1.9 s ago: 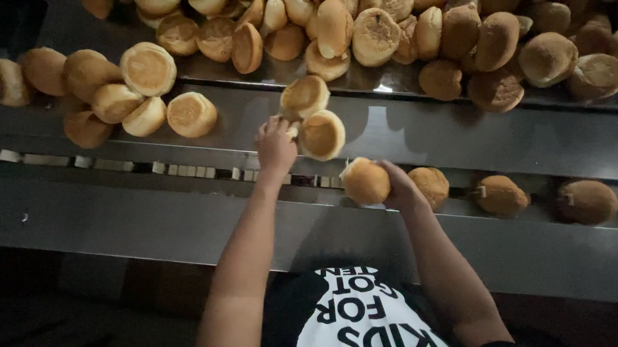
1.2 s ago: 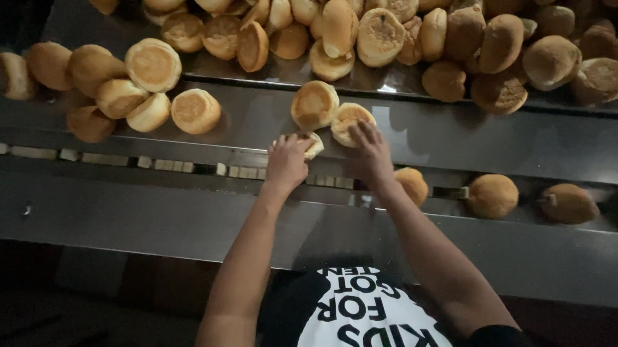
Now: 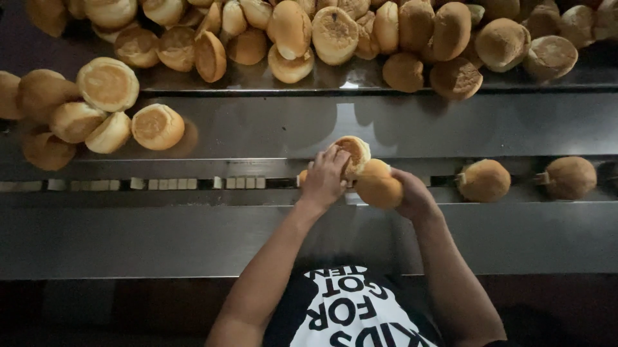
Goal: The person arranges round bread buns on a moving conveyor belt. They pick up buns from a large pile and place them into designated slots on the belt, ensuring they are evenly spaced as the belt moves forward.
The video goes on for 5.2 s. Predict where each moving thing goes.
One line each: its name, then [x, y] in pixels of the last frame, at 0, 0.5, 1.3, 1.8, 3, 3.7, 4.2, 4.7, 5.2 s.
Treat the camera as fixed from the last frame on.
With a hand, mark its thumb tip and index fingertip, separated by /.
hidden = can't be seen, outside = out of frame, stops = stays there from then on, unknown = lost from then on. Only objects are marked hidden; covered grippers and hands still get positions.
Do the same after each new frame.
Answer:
golden round bun: [379, 185] [508, 151] [508, 151] [508, 151] hidden hidden hidden hidden hidden
golden round bun: [351, 156] [316, 174] [377, 164] [377, 164] [377, 164] [377, 164] hidden hidden hidden
dented golden bun: hidden hidden [322, 144] [312, 191] [385, 162] [385, 162] [385, 162] [385, 162] hidden
golden round bun: hidden hidden [353, 67] [331, 148] [320, 170] stops
golden round bun: hidden hidden [391, 105] [391, 105] [307, 144] [286, 171] [309, 171] stops
small brown bun: [404, 72] [404, 72] [404, 72] [404, 72] [285, 124] [215, 177] [217, 152] stops
cracked golden bun: hidden hidden hidden [325, 112] [325, 112] [325, 112] [304, 118] [271, 173] [271, 175]
flat golden bun: [210, 56] [210, 56] [210, 56] [210, 56] [210, 56] [210, 56] [210, 56] [237, 88] [245, 134]
left hand: [346, 182]/[346, 153] [294, 183]/[291, 171] [305, 173]/[280, 149] [319, 188]/[309, 179] [297, 145]/[277, 117] [237, 203]/[228, 178] [251, 175]/[234, 153] [257, 107]/[219, 76] [237, 152]/[239, 128]
right hand: [383, 172]/[377, 176] [482, 165]/[491, 160] [332, 100]/[336, 88] [365, 182]/[356, 156] [317, 147]/[321, 140] [315, 200]/[307, 170] [318, 136]/[319, 112] [297, 180]/[296, 176] [304, 171]/[310, 165]

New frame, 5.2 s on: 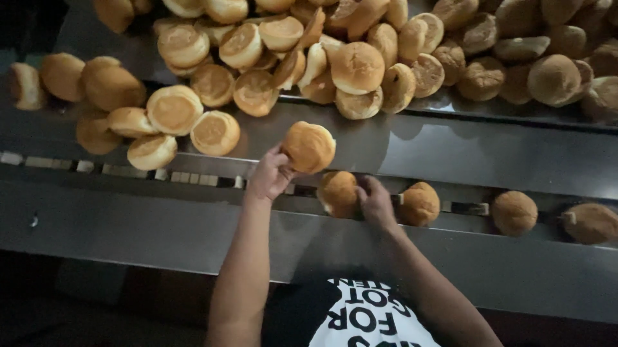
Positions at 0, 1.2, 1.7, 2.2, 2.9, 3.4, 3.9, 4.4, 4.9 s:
cracked golden bun: [339, 194] outside outside outside outside hidden hidden hidden hidden
flat golden bun: [309, 147] [545, 200] stops
pale round bun: [358, 102] [358, 102] [369, 147] [490, 203] [594, 209] [594, 209] hidden hidden hidden
domed golden bun: [357, 67] [357, 67] [357, 67] [386, 81] [333, 177] [382, 195] stops
small pale bun: [397, 88] [397, 88] [397, 88] [397, 88] [397, 88] [394, 112] [441, 197] [490, 203] [617, 202]
pale-rimmed round bun: [214, 133] [214, 133] [214, 133] [214, 133] [214, 133] [214, 133] [221, 129] [405, 188] [405, 188]
left hand: [293, 162]/[297, 138] [283, 194]/[281, 180] [366, 132]/[365, 91] [357, 106]/[358, 89] [286, 197]/[284, 186] [307, 183]/[298, 171] [235, 142]/[215, 124] [249, 186]/[243, 178] [282, 131]/[262, 109]
right hand: [354, 188]/[359, 181] [363, 131]/[369, 101] [371, 141]/[370, 148] [484, 205]/[481, 197] [475, 139]/[490, 124] [390, 120]/[402, 90] [441, 227]/[440, 204] [480, 207]/[484, 201] [407, 99]/[423, 68]

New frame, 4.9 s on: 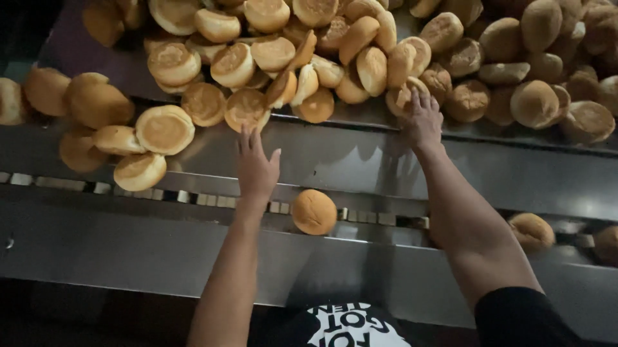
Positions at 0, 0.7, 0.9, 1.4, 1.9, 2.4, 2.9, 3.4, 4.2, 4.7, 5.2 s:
golden round bun: [408, 98] [474, 211] outside outside outside outside hidden hidden hidden hidden hidden
small crumpled bun: hidden [498, 183] [498, 183] [532, 173] [474, 240] [474, 240] [474, 240] [474, 240] [474, 240] [474, 240] hidden
golden round bun: hidden [432, 182] [432, 182] [432, 182] [432, 182] [464, 204] [489, 265] stops
cracked golden bun: hidden [465, 175] [465, 175] [465, 175] [465, 175] [465, 175] [465, 175] [398, 214] [592, 243] stops
golden round bun: [247, 111] [255, 140] [282, 175] [356, 200] [356, 200] [369, 186] hidden hidden hidden hidden hidden
pale round bun: hidden hidden hidden hidden hidden hidden hidden [304, 207] [304, 207] [376, 228] [405, 226]
pale-rimmed round bun: hidden hidden hidden hidden hidden hidden hidden [267, 170] [322, 201] [358, 221] [359, 237]
left hand: [277, 151]/[256, 129] [281, 158]/[279, 145] [295, 174]/[290, 174] [306, 156]/[314, 156] [311, 190]/[305, 183] [355, 193]/[351, 189] [276, 166]/[288, 170] [211, 152]/[233, 155] [312, 200]/[297, 189] [341, 201]/[336, 196] [291, 213]/[276, 201]
right hand: [399, 118]/[415, 89] [455, 209]/[453, 203] [489, 209]/[493, 206] [507, 181]/[527, 156] [406, 211]/[413, 191] [439, 186]/[435, 184] [423, 200]/[439, 183] [388, 227]/[390, 203] [435, 127]/[419, 128] [376, 227]/[375, 199] [389, 223]/[409, 200]

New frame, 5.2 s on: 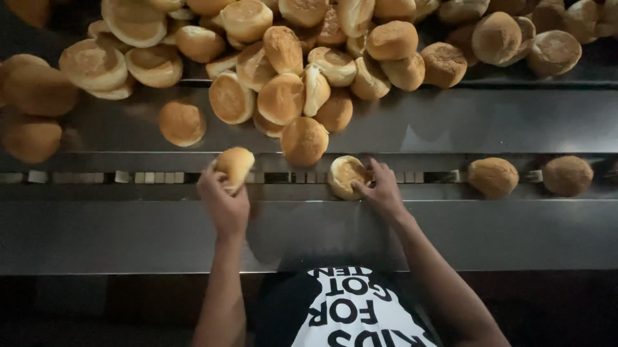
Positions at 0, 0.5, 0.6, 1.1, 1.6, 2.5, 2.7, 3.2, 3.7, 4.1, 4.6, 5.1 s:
pale round bun: [348, 177] [413, 161] [407, 170] [574, 172] [574, 172] [574, 172] [574, 172] hidden hidden hidden hidden hidden
pale-rimmed round bun: [234, 169] [481, 189] [481, 189] [481, 189] [481, 189] [481, 189] [481, 189] [481, 189] [481, 189] hidden hidden hidden
golden round bun: [304, 141] [304, 141] [312, 134] [323, 165] [305, 145] [410, 193] [410, 193] [410, 193] [410, 193] [410, 193] [410, 193] hidden
golden round bun: [404, 69] [404, 69] [404, 69] [399, 67] [479, 118] hidden hidden hidden hidden hidden hidden hidden
creased golden bun: hidden hidden hidden hidden [304, 156] [310, 187] [306, 191] stops
small golden bun: hidden hidden hidden hidden hidden [326, 155] [303, 174] [226, 185] [214, 193] stops
golden round bun: hidden hidden hidden hidden [292, 126] [292, 126] [286, 135] [208, 167] [159, 195] stops
brown round bun: hidden hidden hidden [332, 113] [332, 113] [332, 113] [332, 113] [332, 113] [324, 115] [334, 125] [330, 147] [272, 136]
golden round bun: hidden hidden hidden hidden hidden [256, 73] [256, 73] [256, 73] [256, 73] [256, 73] [244, 131] [128, 148]
left hand: [241, 181]/[219, 169] [326, 178]/[316, 142] [325, 166]/[317, 132] [319, 168]/[313, 142] [266, 153]/[256, 131] [318, 177]/[304, 162] [296, 144]/[275, 143] [212, 180]/[208, 171] [240, 163]/[226, 142] [262, 144]/[247, 119] [214, 127]/[224, 127] [106, 157]/[120, 145]
right hand: [352, 184]/[371, 159] [391, 181]/[396, 180] [382, 205]/[383, 198] [400, 80]/[424, 56] [467, 130]/[465, 118] [322, 169]/[327, 128] [324, 171]/[317, 135] [288, 199]/[278, 162] [311, 136]/[327, 96] [339, 112]/[330, 121] [331, 125]/[321, 135] [275, 178]/[261, 159]

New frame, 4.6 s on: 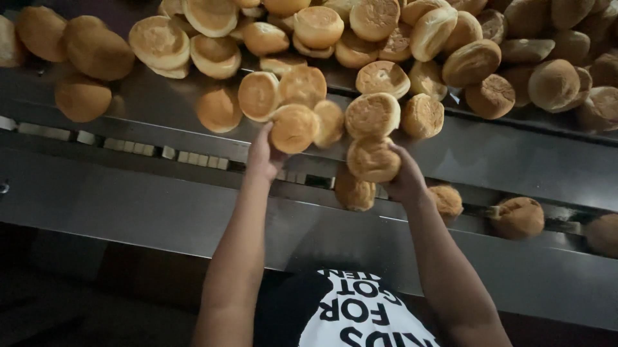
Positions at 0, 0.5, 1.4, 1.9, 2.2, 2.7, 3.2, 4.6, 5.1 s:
brown round bun: [374, 159] [321, 139] hidden hidden hidden hidden hidden hidden hidden
golden round bun: [293, 128] [190, 129] hidden hidden hidden hidden hidden hidden hidden
golden round bun: hidden hidden hidden [430, 133] [495, 176] [538, 219] [614, 231] hidden hidden
small golden bun: hidden hidden [296, 195] [359, 196] [448, 194] outside outside outside hidden
torn golden bun: hidden hidden hidden hidden hidden [452, 131] [452, 131] [364, 115] [332, 122]
golden round bun: hidden hidden hidden hidden hidden hidden hidden [412, 193] [405, 172]
left hand: [271, 121]/[277, 123] [175, 136]/[190, 126] [259, 61]/[267, 61] [360, 213]/[357, 197] [420, 184]/[407, 175] [418, 211]/[412, 187] [387, 193]/[396, 172] [345, 121]/[341, 115] [305, 129]/[300, 117]
right hand: [387, 140]/[373, 147] [322, 182]/[312, 160] [393, 109]/[401, 96] [424, 136]/[433, 120] [507, 170]/[490, 162] [546, 208]/[554, 214] [412, 219]/[414, 208] [389, 176]/[414, 150] [398, 153]/[396, 158]

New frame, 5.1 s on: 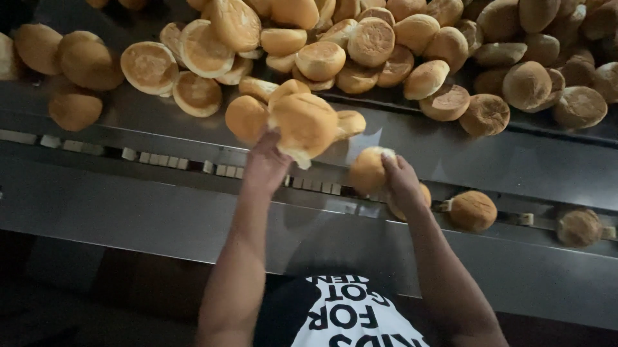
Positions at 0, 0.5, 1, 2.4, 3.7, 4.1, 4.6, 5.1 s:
torn golden bun: [303, 125] [273, 188] [492, 203] [492, 203] [492, 203] [492, 203] [492, 203] hidden
golden round bun: [371, 171] [512, 211] [512, 211] [512, 211] [512, 211] hidden hidden hidden
pale-rimmed round bun: [346, 124] [346, 124] [350, 138] [380, 196] hidden hidden hidden hidden
golden round bun: [286, 142] [286, 142] [286, 142] [295, 182] [387, 178] stops
golden round bun: [247, 119] [247, 119] [247, 119] [252, 121] [261, 173] [291, 181] stops
golden round bun: [289, 104] [289, 104] [289, 104] [289, 104] [312, 190] [348, 192] stops
golden round bun: hidden hidden hidden hidden hidden [354, 117] [383, 86] [299, 177]
golden round bun: hidden hidden hidden hidden [264, 99] [294, 130] [268, 105] [248, 165]
left hand: [280, 133]/[275, 122] [259, 180]/[257, 176] [297, 181]/[290, 180] [258, 142]/[249, 111] [264, 176]/[252, 150] [295, 151]/[287, 120] [269, 107]/[265, 95] [235, 156]/[237, 163]
right hand: [376, 155]/[375, 160] [364, 172]/[373, 148] [355, 151]/[369, 144] [302, 191]/[299, 162] [311, 206]/[310, 181] [353, 161]/[370, 120] [372, 88]/[381, 80] [317, 170]/[329, 163]

